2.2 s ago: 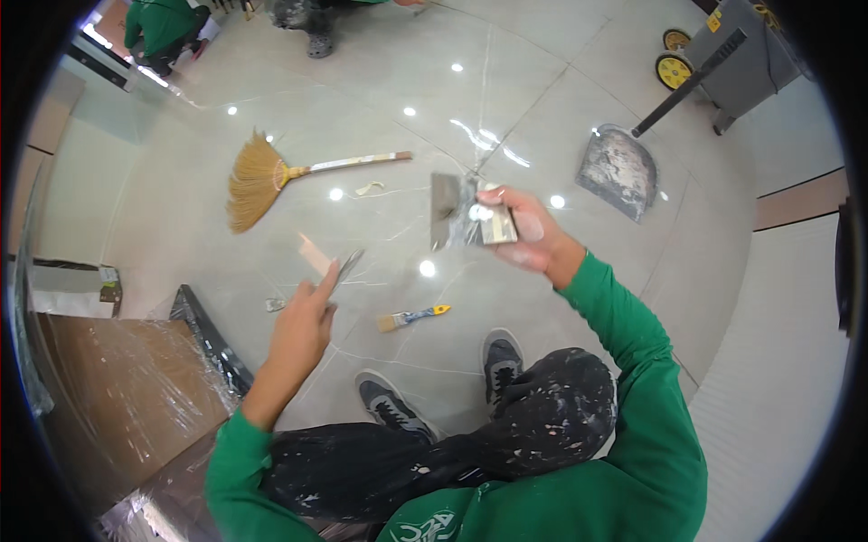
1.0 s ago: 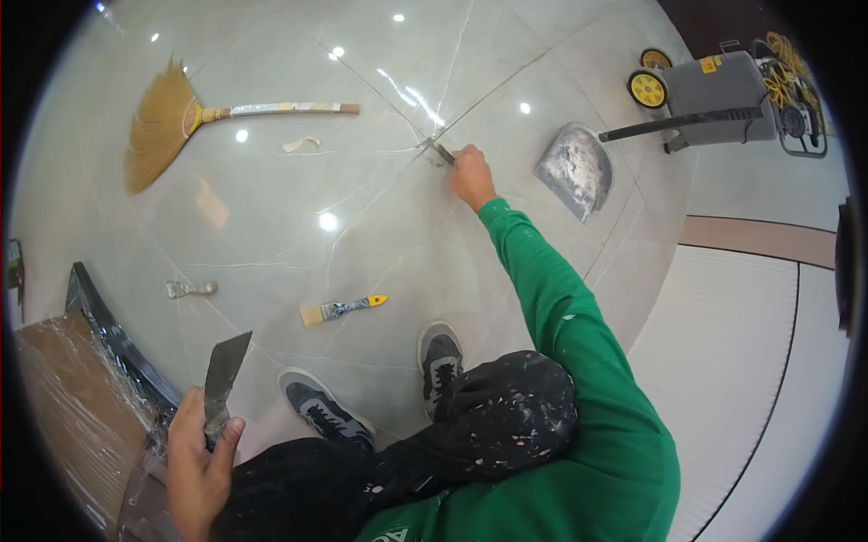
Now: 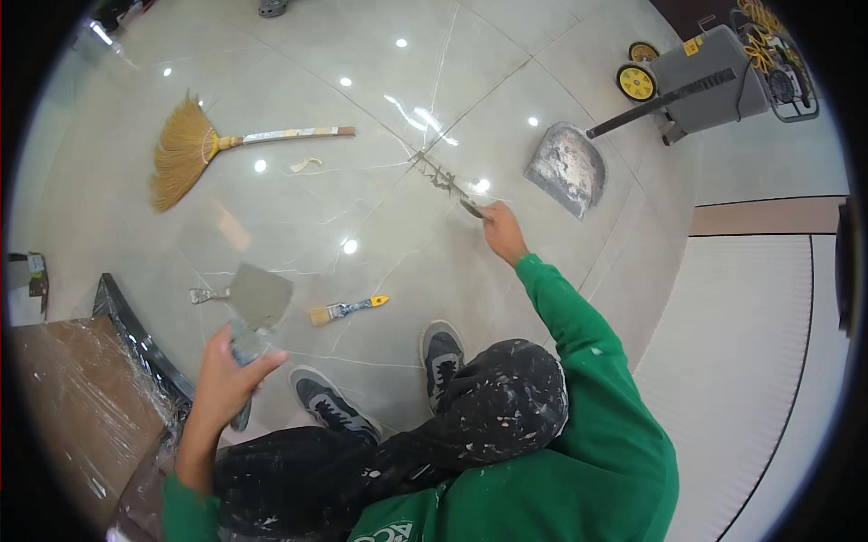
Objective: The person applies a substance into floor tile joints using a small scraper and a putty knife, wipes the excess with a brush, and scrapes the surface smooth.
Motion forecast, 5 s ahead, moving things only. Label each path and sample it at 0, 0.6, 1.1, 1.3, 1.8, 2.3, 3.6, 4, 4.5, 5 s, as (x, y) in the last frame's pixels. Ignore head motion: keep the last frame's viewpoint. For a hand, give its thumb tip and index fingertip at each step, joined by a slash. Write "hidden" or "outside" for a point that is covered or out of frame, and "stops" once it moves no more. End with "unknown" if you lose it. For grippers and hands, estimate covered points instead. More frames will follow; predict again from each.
wide flat metal scraper: (472, 209) (474, 278) (438, 167) (422, 167) (496, 225) (394, 262) (441, 163) (421, 153) (462, 188) (491, 229)
blue-handled putty knife: (252, 332) (394, 277) (255, 366) (211, 378) (210, 360) (272, 349) (238, 327) (224, 327) (219, 338) (252, 332)
left hand: (273, 349)/(261, 338) (403, 302)/(396, 282) (280, 381)/(263, 356) (243, 382)/(224, 368) (229, 368)/(209, 350) (295, 372)/(281, 352) (248, 345)/(237, 324) (236, 339)/(229, 320) (235, 347)/(214, 326) (272, 347)/(266, 329)
right hand: (485, 221)/(476, 211) (485, 297)/(462, 290) (451, 168)/(431, 157) (442, 173)/(424, 164) (512, 234)/(495, 227) (424, 290)/(392, 279) (463, 168)/(441, 171) (447, 155)/(430, 153) (477, 199)/(457, 191) (515, 238)/(494, 228)

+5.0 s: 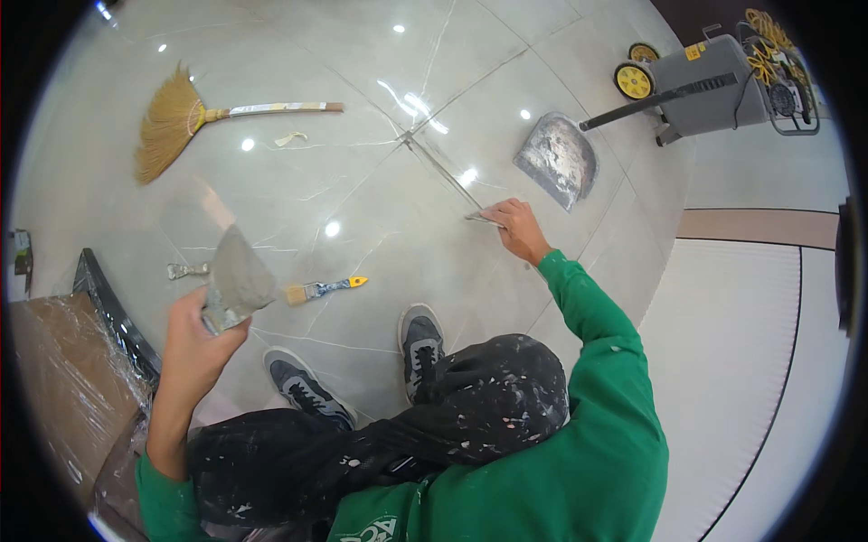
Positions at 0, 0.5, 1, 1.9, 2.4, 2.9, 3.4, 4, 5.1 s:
wide flat metal scraper: (483, 215) (339, 245) (413, 138) (432, 177) (431, 217) (317, 228) (197, 273) (249, 267) (272, 297)
blue-handled putty knife: (228, 301) (266, 314) (300, 289) (268, 289) (254, 281) (196, 307) (184, 293) (192, 331) (192, 337)
left hand: (247, 317)/(242, 299) (276, 342)/(271, 325) (308, 309)/(300, 288) (268, 303)/(262, 291) (256, 293)/(250, 282) (209, 300)/(204, 304) (195, 304)/(167, 282) (202, 330)/(190, 333) (202, 335)/(197, 344)
right hand: (507, 226)/(486, 215) (370, 269)/(330, 272) (435, 147)/(415, 138) (450, 180)/(427, 174) (448, 215)/(442, 214) (327, 224)/(323, 222) (197, 260)/(195, 260) (249, 264)/(243, 259) (283, 309)/(267, 298)

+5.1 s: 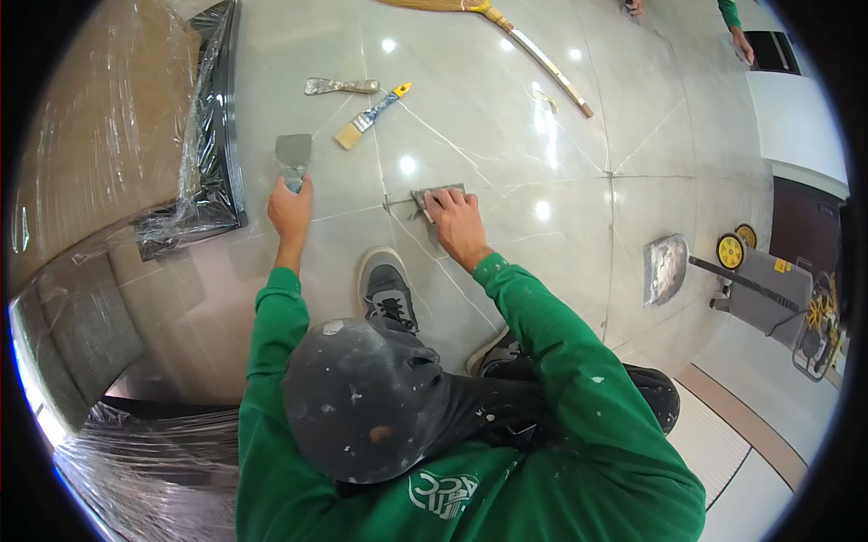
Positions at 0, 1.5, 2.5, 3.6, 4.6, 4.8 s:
wide flat metal scraper: (437, 202) (530, 191) (530, 180) (346, 208) (511, 148) (559, 169)
blue-handled putty knife: (293, 171) (290, 169) (430, 200) (286, 171) (409, 179) (357, 157)
left hand: (308, 177)/(291, 180) (306, 173)/(287, 179) (432, 219)/(427, 203) (306, 172)/(297, 180) (416, 195)/(412, 182) (378, 172)/(370, 168)
right hand: (438, 221)/(430, 199) (540, 214)/(529, 190) (546, 204)/(527, 181) (352, 221)/(355, 212) (532, 174)/(511, 150) (557, 184)/(555, 170)

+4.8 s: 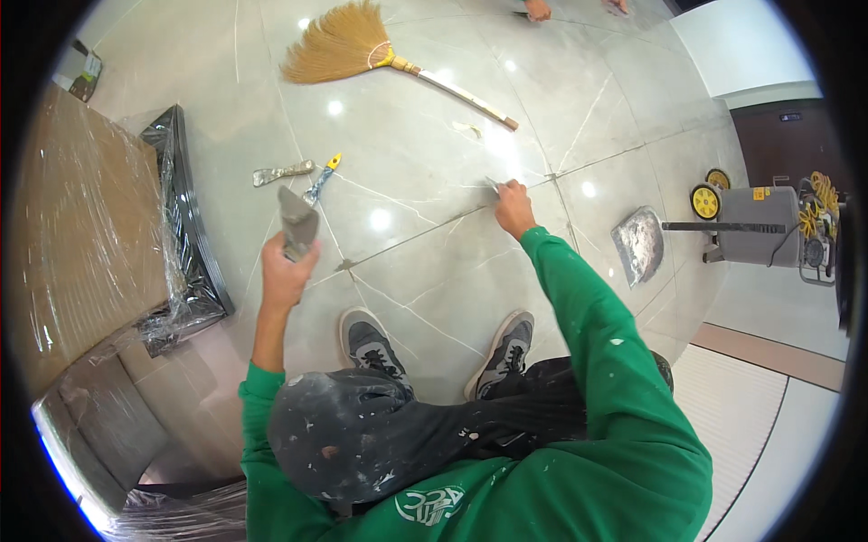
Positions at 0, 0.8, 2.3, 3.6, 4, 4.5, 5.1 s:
wide flat metal scraper: (494, 188) (314, 290) (497, 204) (536, 192) (541, 196) (594, 240) (572, 181)
blue-handled putty knife: (297, 240) (223, 266) (401, 191) (394, 189) (391, 185) (534, 234) (480, 225)
left hand: (318, 248)/(311, 246) (246, 258)/(238, 266) (403, 207)/(392, 168) (402, 206)/(389, 159) (401, 199)/(395, 165) (555, 262)/(550, 253) (519, 252)/(484, 226)
right hand: (495, 203)/(490, 190) (321, 302)/(319, 287) (505, 217)/(494, 202) (551, 207)/(540, 191) (558, 212)/(547, 196) (598, 255)/(601, 231) (574, 196)/(570, 186)

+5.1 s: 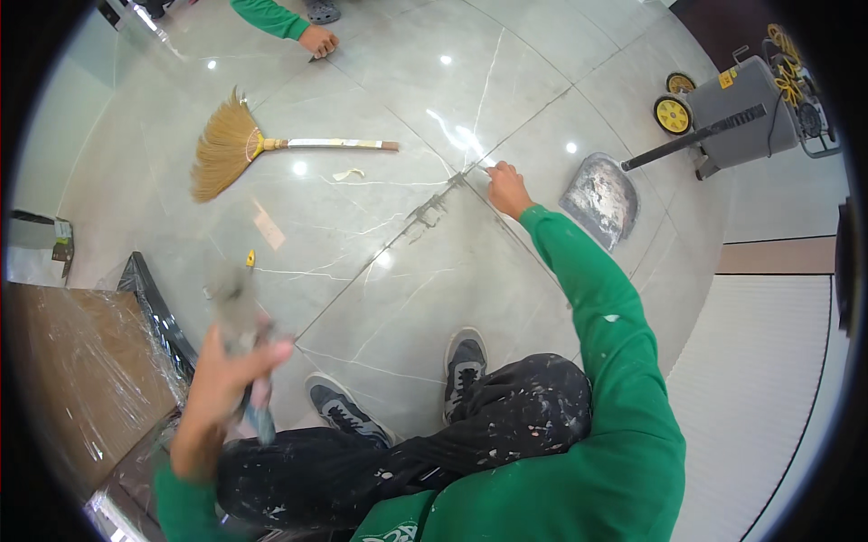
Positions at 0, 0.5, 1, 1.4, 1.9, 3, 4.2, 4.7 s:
wide flat metal scraper: (486, 169) (436, 197) (386, 256) (359, 280) (290, 281) (288, 307) (322, 464) (442, 448)
blue-handled putty knife: (244, 339) (171, 381) (180, 395) (211, 387) (271, 351) (246, 520) (380, 466) hidden
left hand: (285, 349)/(268, 327) (202, 376)/(204, 372) (211, 391)/(206, 381) (242, 398)/(237, 373) (293, 366)/(282, 352) (250, 497)/(268, 507) (386, 469)/(365, 470) (371, 517)/(358, 523)
right hand: (494, 186)/(486, 176) (447, 216)/(447, 205) (396, 273)/(395, 256) (361, 280)/(364, 275) (329, 292)/(281, 284) (288, 290)/(282, 296) (310, 464)/(314, 464) (444, 436)/(438, 446)

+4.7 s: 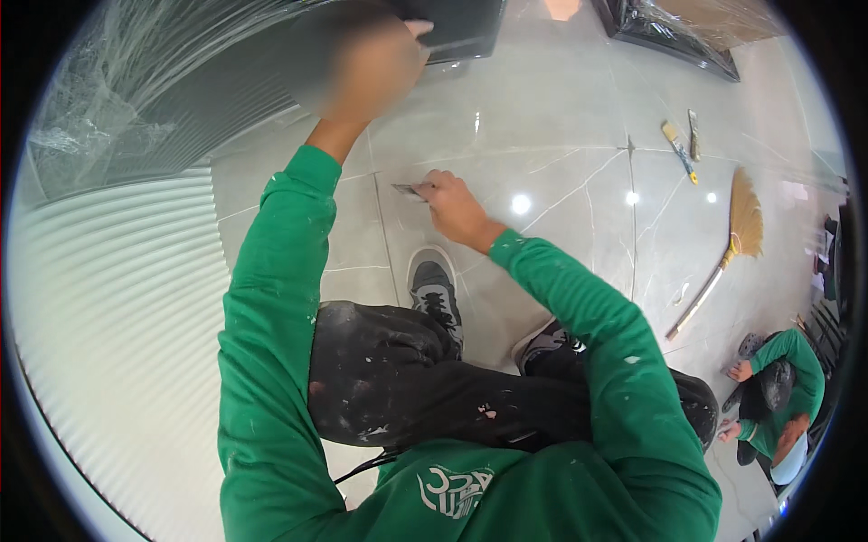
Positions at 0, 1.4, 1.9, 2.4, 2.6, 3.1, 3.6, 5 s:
wide flat metal scraper: (414, 190) (469, 170) (519, 165) (552, 188) (581, 155) (447, 164) (369, 186) (597, 156)
blue-handled putty knife: hidden (406, 41) (414, 39) (408, 40) (413, 35) (403, 38) (418, 38) (382, 124)
left hand: (418, 56)/(428, 35) (416, 40)/(417, 21) (420, 38)/(420, 19) (417, 41)/(415, 22) (418, 41)/(418, 23) (420, 37)/(417, 20) (422, 41)/(420, 22) (398, 131)/(391, 120)
right hand: (430, 203)/(420, 187) (479, 184)/(473, 166) (526, 181)/(518, 160) (563, 197)/(552, 173) (585, 179)/(583, 158) (454, 182)/(463, 168) (366, 199)/(374, 190) (594, 174)/(595, 158)

